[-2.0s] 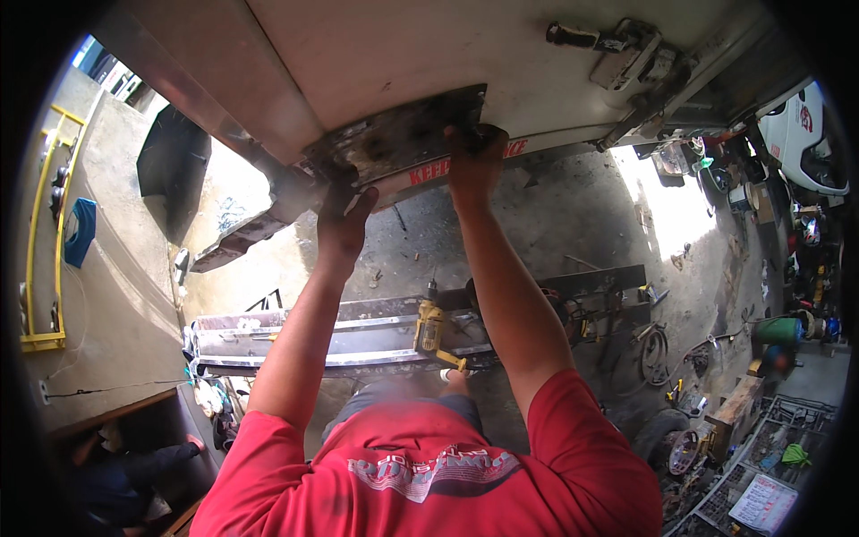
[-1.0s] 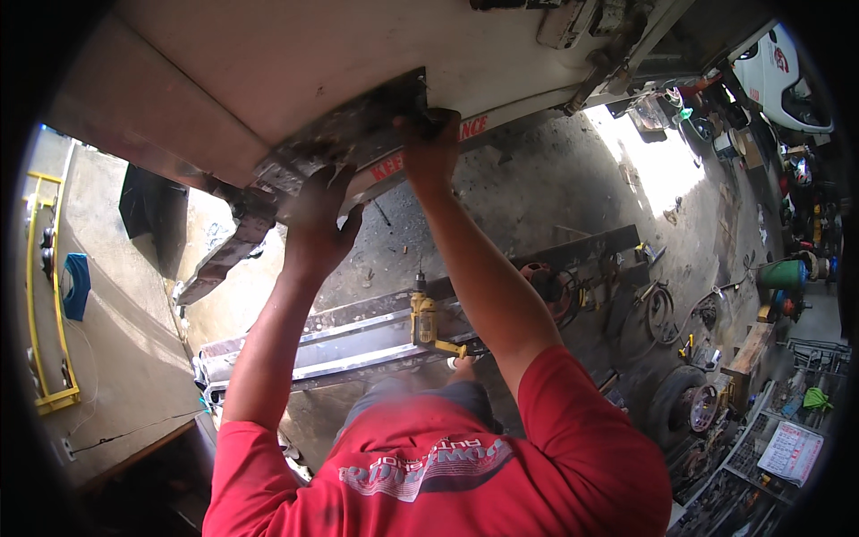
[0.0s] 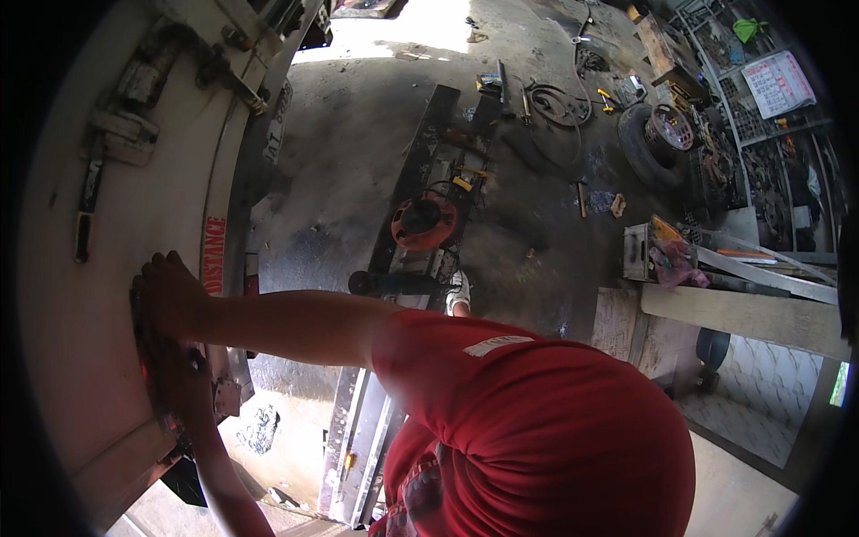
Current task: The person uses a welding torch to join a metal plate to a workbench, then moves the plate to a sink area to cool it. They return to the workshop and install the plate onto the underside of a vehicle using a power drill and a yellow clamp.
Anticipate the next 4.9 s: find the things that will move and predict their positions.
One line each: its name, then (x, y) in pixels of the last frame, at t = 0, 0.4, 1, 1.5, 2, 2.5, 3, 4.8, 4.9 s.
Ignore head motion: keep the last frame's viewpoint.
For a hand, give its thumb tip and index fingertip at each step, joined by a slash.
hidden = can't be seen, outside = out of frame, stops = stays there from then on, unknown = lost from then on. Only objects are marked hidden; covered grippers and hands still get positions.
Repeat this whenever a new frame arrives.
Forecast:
left hand: (186, 353)/(162, 331) (183, 359)/(161, 341) (179, 355)/(158, 332) (188, 359)/(161, 329) (179, 358)/(154, 334) (192, 366)/(163, 345) (326, 384)/(306, 357) (613, 132)/(606, 144) (614, 133)/(607, 145)
right hand: (151, 316)/(146, 291) (142, 319)/(135, 299) (259, 354)/(251, 333) (453, 338)/(455, 332) (250, 308)/(252, 298) (213, 316)/(216, 299) (453, 328)/(458, 310) (629, 120)/(631, 127) (625, 119)/(628, 126)

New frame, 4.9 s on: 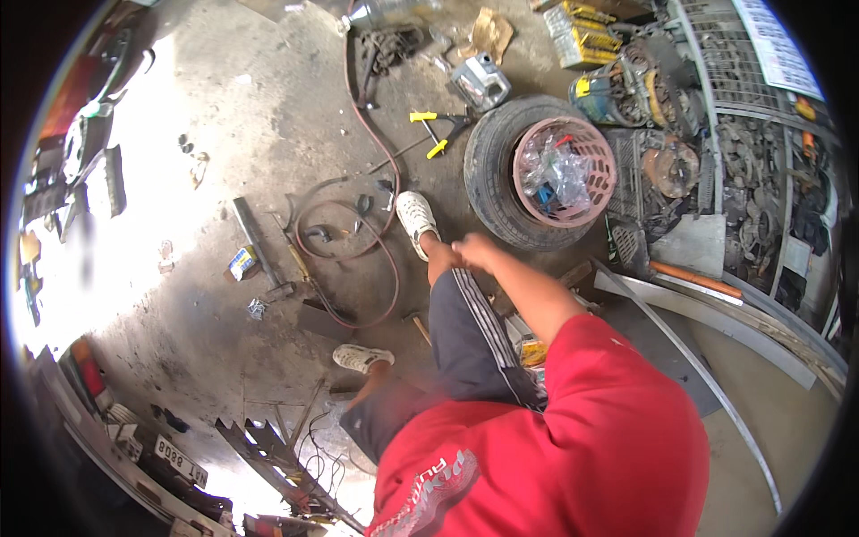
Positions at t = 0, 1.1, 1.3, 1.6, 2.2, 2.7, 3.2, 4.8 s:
hand rivet gun with yellow handles: (442, 129) (418, 139) (371, 275) (362, 495) outside outside outside outside
left hand: (381, 462)/(380, 461) (471, 424)/(469, 442) (410, 426)/(395, 423) (366, 530)/(352, 508) outside outside outside outside
right hand: (453, 247)/(463, 253) (442, 154)/(445, 161) (430, 290)/(429, 283) (427, 517)/(407, 503) outside outside outside outside

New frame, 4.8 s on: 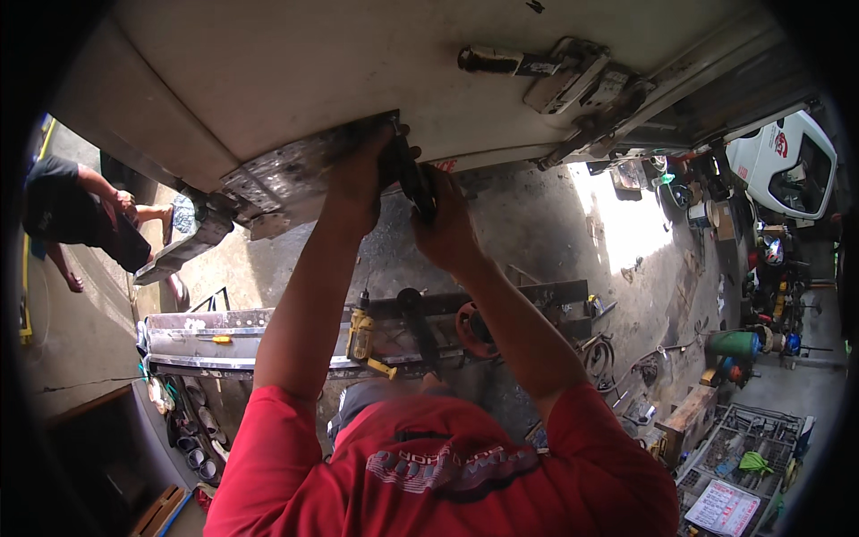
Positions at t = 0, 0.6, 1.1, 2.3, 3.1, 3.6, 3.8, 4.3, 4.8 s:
hand rivet gun with yellow handles: (415, 181) (417, 187) (411, 184) (403, 195) (410, 184) (402, 188) (407, 193) (408, 184) (410, 196)
left hand: (386, 128)/(397, 127) (388, 125)/(395, 122) (392, 238)/(373, 187) (380, 206)/(382, 204) (395, 260)/(379, 200) (375, 214)/(379, 207) (372, 210)/(373, 210) (375, 209)/(376, 204) (371, 207)/(372, 215)
right hand: (421, 209)/(424, 169) (415, 208)/(421, 166) (397, 200)/(405, 168) (370, 216)/(393, 194) (378, 183)/(382, 187) (369, 200)/(383, 187) (378, 225)/(387, 197) (369, 192)/(375, 185) (382, 234)/(380, 199)

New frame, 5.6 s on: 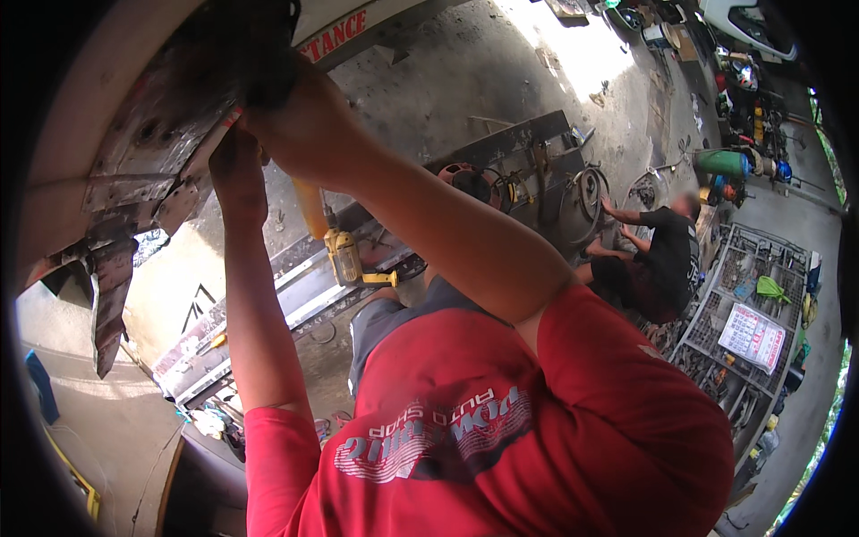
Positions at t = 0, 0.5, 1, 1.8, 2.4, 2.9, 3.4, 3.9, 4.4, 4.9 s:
hand rivet gun with yellow handles: (272, 81) (258, 59) (265, 75) (260, 76) (298, 92) (371, 184) (434, 246) (501, 331) (550, 428) (579, 478)
left hand: (240, 120)/(259, 126) (248, 123)/(263, 116) (242, 123)/(256, 113) (239, 119)/(240, 96) (229, 73)/(208, 45) (214, 98)/(198, 84) (396, 192)/(407, 206) (495, 296)/(484, 288) (576, 407)/(563, 405) (610, 498)/(627, 481)
right hand: (247, 113)/(253, 79) (227, 97)/(254, 52) (255, 120)/(267, 84) (257, 113)/(252, 65) (302, 125)/(291, 61) (398, 223)/(359, 165) (452, 283)/(444, 243) (502, 364)/(507, 326) (532, 446)/(550, 425) (571, 489)/(590, 465)

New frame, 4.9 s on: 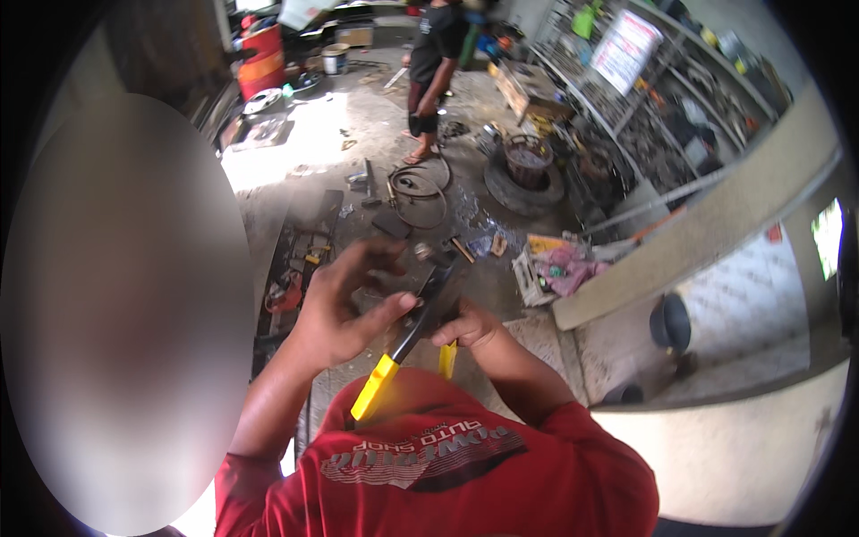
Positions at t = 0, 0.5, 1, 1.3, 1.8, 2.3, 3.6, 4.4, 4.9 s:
hand rivet gun with yellow handles: (416, 326) (350, 331) (337, 329) (344, 326) (337, 308) (331, 324) (254, 305) (183, 305) (180, 328)
left hand: (400, 295)/(392, 258) (332, 290)/(316, 266) (324, 273)/(321, 254) (331, 266)/(318, 254) (281, 269)/(269, 271) (273, 292)/(272, 297) (208, 265)/(222, 273) (139, 283)/(157, 274) (137, 314)/(149, 295)
right hand: (434, 345)/(394, 304) (377, 331)/(337, 321) (380, 343)/(330, 320) (383, 342)/(332, 319) (355, 338)/(330, 316) (352, 349)/(336, 332) (275, 318)/(272, 295) (209, 331)/(213, 328) (204, 350)/(202, 335)

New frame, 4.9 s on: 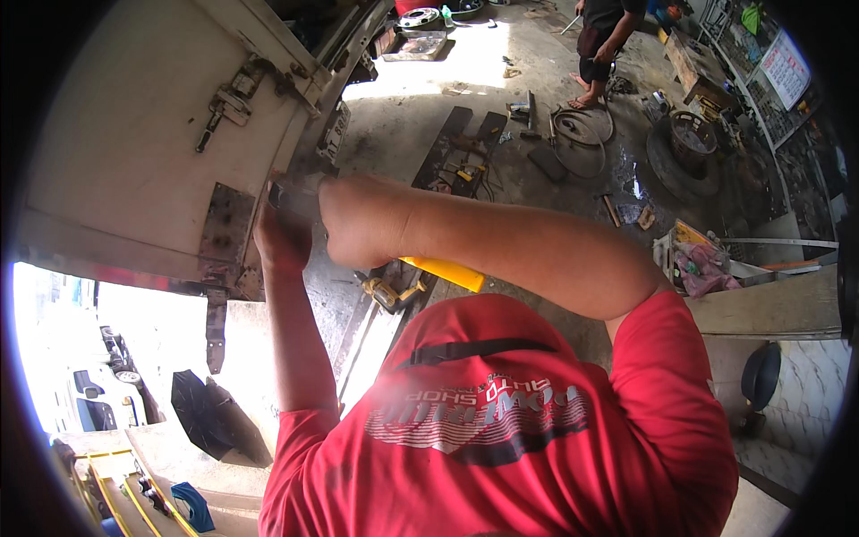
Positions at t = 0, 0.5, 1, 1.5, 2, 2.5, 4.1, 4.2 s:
hand rivet gun with yellow handles: (319, 212) (335, 223) (362, 264) (393, 268) (449, 294) (460, 293) (359, 258) (366, 262)
left hand: (268, 191)/(287, 174) (274, 198)/(298, 189) (286, 233)/(309, 244) (345, 255)/(363, 279) (377, 292)/(382, 294) (418, 301)/(418, 285) (354, 293)/(357, 222) (362, 301)/(366, 230)
right hand: (347, 240)/(347, 223) (330, 250)/(331, 218) (380, 277)/(358, 245) (427, 274)/(387, 247) (469, 321)/(428, 286) (485, 306)/(455, 262) (415, 227)/(418, 206) (422, 236)/(425, 217)

